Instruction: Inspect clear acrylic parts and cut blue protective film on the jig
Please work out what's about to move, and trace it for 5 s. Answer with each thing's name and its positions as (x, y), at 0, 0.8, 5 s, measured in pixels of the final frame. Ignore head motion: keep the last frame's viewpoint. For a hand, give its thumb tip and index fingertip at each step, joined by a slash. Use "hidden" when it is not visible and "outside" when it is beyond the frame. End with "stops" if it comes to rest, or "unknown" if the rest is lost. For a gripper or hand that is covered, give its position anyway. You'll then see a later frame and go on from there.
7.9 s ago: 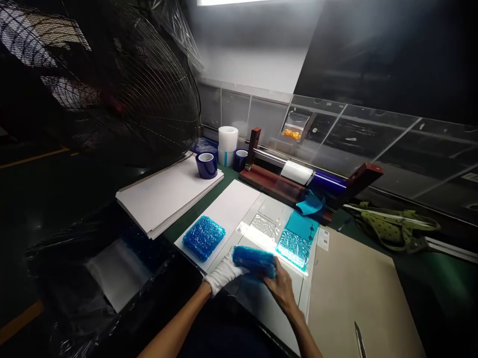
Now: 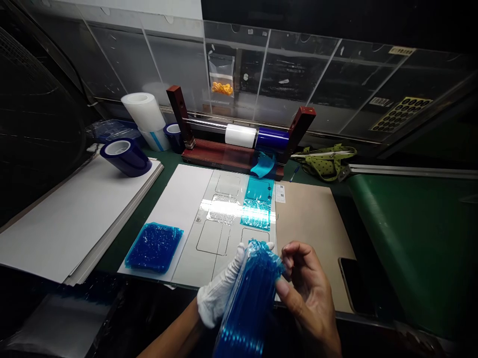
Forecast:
stack of blue-film acrylic parts: (249, 301) (188, 208) (174, 202)
stack of blue-film acrylic parts: (155, 247) (155, 247) (237, 278)
right hand: (281, 273)/(284, 249) (194, 211)/(200, 211) (235, 317)/(261, 239)

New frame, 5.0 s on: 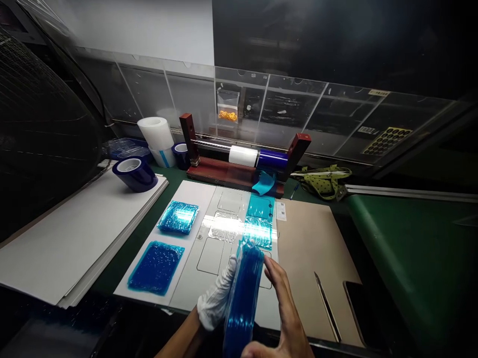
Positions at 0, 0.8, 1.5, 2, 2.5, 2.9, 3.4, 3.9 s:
stack of blue-film acrylic parts: (243, 300) (250, 300) (250, 301) (251, 297) (245, 281) (238, 288) (245, 318) (219, 273)
left hand: (238, 253)/(259, 265) (246, 257)/(264, 268) (245, 258)/(262, 269) (248, 259)/(261, 280) unknown
right hand: (243, 341)/(266, 259) (254, 355)/(269, 259) (248, 354)/(268, 258) (256, 342)/(271, 257) (261, 302)/(263, 263) (255, 292)/(249, 278) (262, 319)/(254, 308) (232, 276)/(228, 269)

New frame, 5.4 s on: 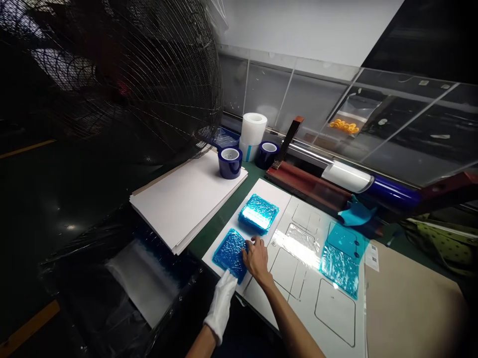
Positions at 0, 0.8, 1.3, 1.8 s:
thin stack of blue-film acrylic parts: (234, 254) (261, 280) (294, 314) (297, 314)
left hand: (232, 281)/(229, 270) (230, 264)/(236, 257) unknown
right hand: (245, 248)/(244, 243) (271, 287)/(268, 276) (294, 314)/(318, 295) (294, 314)/(312, 290)

